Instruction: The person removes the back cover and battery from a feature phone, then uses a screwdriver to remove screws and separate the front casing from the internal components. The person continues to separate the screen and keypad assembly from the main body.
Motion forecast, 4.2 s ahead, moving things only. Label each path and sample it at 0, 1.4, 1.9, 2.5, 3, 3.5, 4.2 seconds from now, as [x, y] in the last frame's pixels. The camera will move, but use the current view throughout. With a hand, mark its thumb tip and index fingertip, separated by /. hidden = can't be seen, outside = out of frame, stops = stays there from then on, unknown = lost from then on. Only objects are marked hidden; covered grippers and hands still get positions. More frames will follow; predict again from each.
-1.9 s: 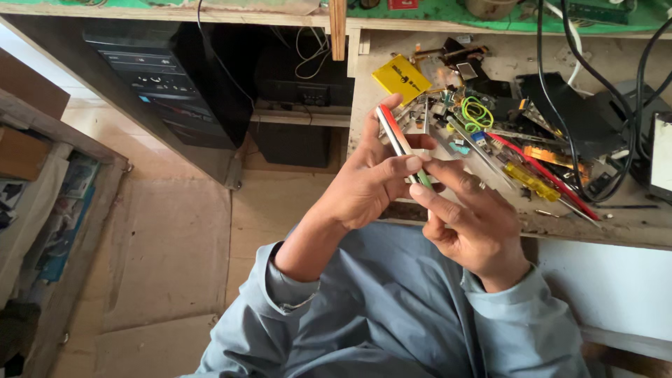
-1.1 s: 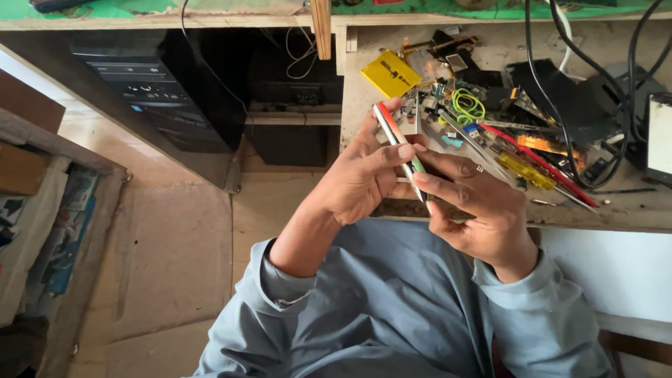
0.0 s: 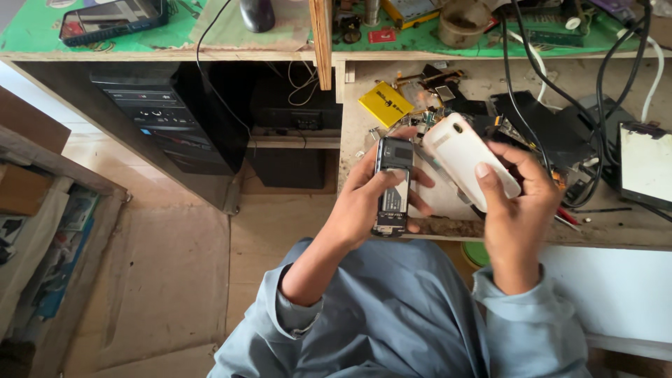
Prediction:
feature phone body: [393, 187] [413, 178] [403, 176] [363, 157] [363, 157] [347, 162] [370, 161]
white and orange phone back cover: [470, 162] [445, 196] stops
white and black phone battery: [394, 193] [418, 175] [491, 163] [432, 191] stops
left hand: [397, 174]/[410, 132] [389, 143]/[432, 153] [374, 133]/[443, 141] [326, 134]/[379, 126] [325, 133]/[377, 127] [299, 147]/[356, 121] [330, 136]/[391, 130]
right hand: [482, 166]/[490, 150] [424, 181]/[436, 156] [503, 164]/[511, 148] [446, 188]/[449, 185] [643, 167]/[654, 175] [517, 176]/[523, 171] [560, 183]/[578, 168]

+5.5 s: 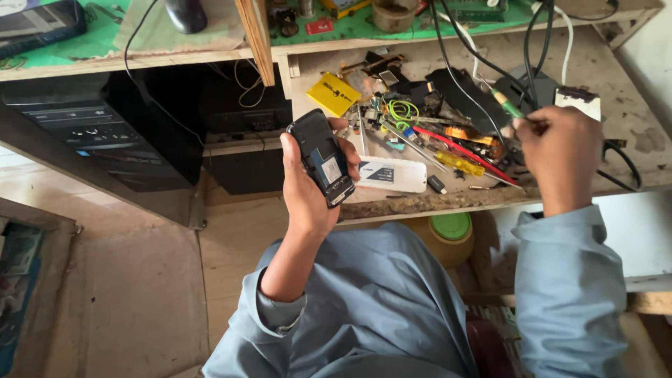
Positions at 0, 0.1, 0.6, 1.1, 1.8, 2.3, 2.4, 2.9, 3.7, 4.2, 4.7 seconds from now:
feature phone body: [322, 158] [322, 158] [335, 158] [344, 160] [342, 161] [348, 174] [347, 177] [351, 189] [357, 202] [366, 298] [366, 316]
green and yellow screwdriver: [510, 107] [525, 106] [497, 145] [438, 161] [428, 162] [485, 120] [484, 148] [452, 184] [486, 187] [472, 288] [504, 303]
left hand: [279, 137]/[340, 124] [281, 136]/[341, 125] [353, 143]/[362, 135] [375, 158]/[373, 152] [376, 159]/[365, 155] [300, 128]/[374, 118] [308, 129]/[374, 130] [321, 150]/[384, 156] [324, 152]/[393, 155] [329, 247]/[389, 256] [348, 258]/[396, 282]
right hand: [522, 122]/[534, 124] [534, 116]/[544, 120] [547, 149]/[544, 146] [471, 162]/[473, 154] [450, 156]/[456, 140] [499, 120]/[529, 107] [489, 145]/[528, 137] [453, 185]/[508, 179] [495, 177]/[538, 171] [487, 293]/[475, 277] [528, 310]/[505, 300]

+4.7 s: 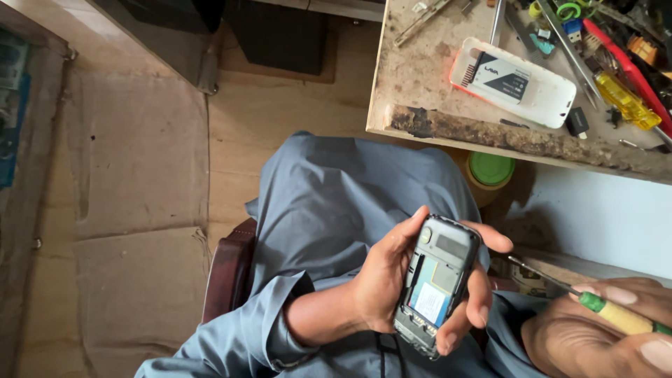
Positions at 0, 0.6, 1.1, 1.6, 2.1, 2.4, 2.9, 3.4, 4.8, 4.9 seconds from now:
feature phone body: [436, 286] [448, 289] [405, 245] [358, 226] [353, 238] [355, 244] [356, 259] [354, 261] [357, 257] [358, 257]
green and yellow screwdriver: [614, 313] [603, 320] [503, 260] [414, 230] [418, 238] [419, 252] [423, 274] [421, 286] [418, 277] [411, 262]
left hand: [424, 203]/[494, 257] [422, 217]/[493, 279] [384, 229]/[433, 223] [351, 202]/[378, 206] [345, 196]/[378, 208] [351, 205]/[383, 220] [350, 229]/[379, 234] [347, 232]/[377, 237] [349, 237]/[376, 235] [351, 237]/[376, 235]
right hand: [664, 340]/[610, 306] [653, 347]/[600, 298] [492, 260]/[531, 261] [407, 227]/[411, 218] [411, 237]/[416, 230] [411, 249]/[415, 245] [411, 270]/[422, 267] [408, 283]/[416, 274] [408, 275]/[419, 267] [406, 263]/[418, 262]

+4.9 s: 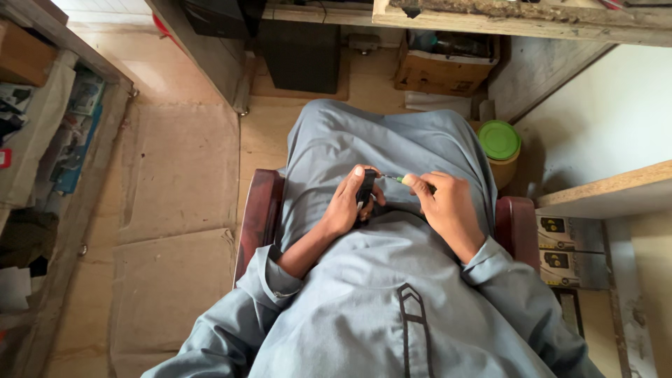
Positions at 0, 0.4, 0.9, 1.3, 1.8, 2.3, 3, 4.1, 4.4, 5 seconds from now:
left hand: [357, 168]/[378, 177] [357, 166]/[378, 175] [356, 166]/[377, 174] [357, 165]/[380, 173] [357, 165]/[380, 175] [355, 163]/[379, 173] [355, 161]/[378, 171] [356, 162]/[378, 173] [358, 163]/[379, 173] [347, 157]/[377, 167]
right hand: [403, 179]/[414, 184] [404, 180]/[414, 179] [402, 178]/[411, 180] [402, 177]/[411, 178] [405, 180]/[416, 166] [404, 180]/[412, 166] [407, 177]/[412, 166] [410, 177]/[406, 172] [408, 176]/[407, 176] [406, 183]/[414, 176]

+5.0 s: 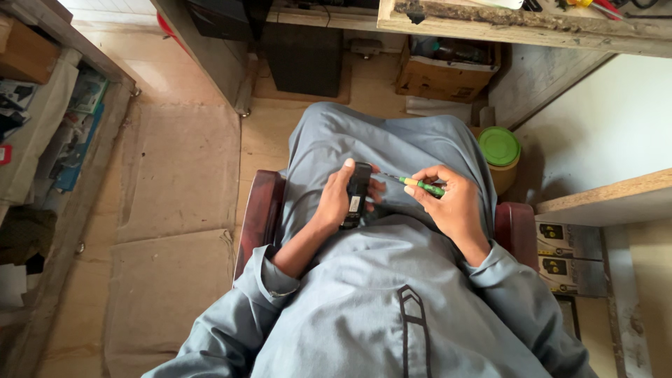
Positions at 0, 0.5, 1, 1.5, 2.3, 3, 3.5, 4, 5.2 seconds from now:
feature phone body: [357, 194] [348, 188] [360, 194] [371, 192] [339, 185] [339, 189] [350, 197] [358, 193] [362, 191]
green and yellow screwdriver: [416, 184] [414, 188] [420, 170] [409, 181] [393, 207] [413, 176] [406, 187] [402, 190] [405, 193]
left hand: [348, 159]/[377, 170] [333, 152]/[369, 160] [366, 172]/[380, 175] [390, 204]/[344, 131] [331, 149]/[359, 148] [326, 148]/[361, 160] [340, 153]/[375, 170] [352, 162]/[377, 172] [355, 169]/[372, 186]
right hand: [406, 185]/[414, 179] [408, 187]/[415, 186] [425, 174]/[421, 164] [406, 182]/[406, 173] [394, 218]/[384, 200] [422, 178]/[414, 172] [404, 192]/[410, 182] [400, 192]/[404, 184] [396, 189]/[404, 193]

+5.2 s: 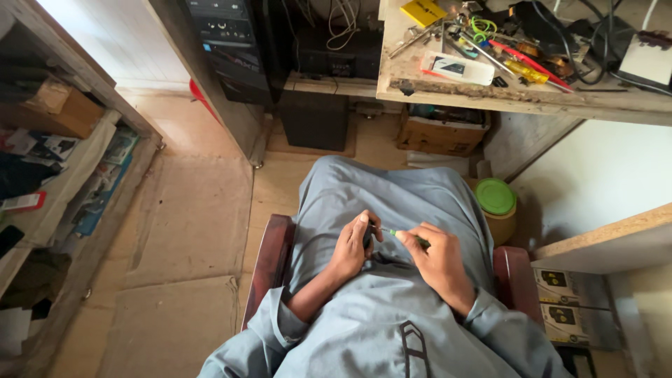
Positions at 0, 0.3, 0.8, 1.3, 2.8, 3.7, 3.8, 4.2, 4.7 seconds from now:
left hand: [362, 215]/[378, 230] [362, 216]/[378, 231] [366, 218]/[375, 234] [372, 222]/[376, 238] stops

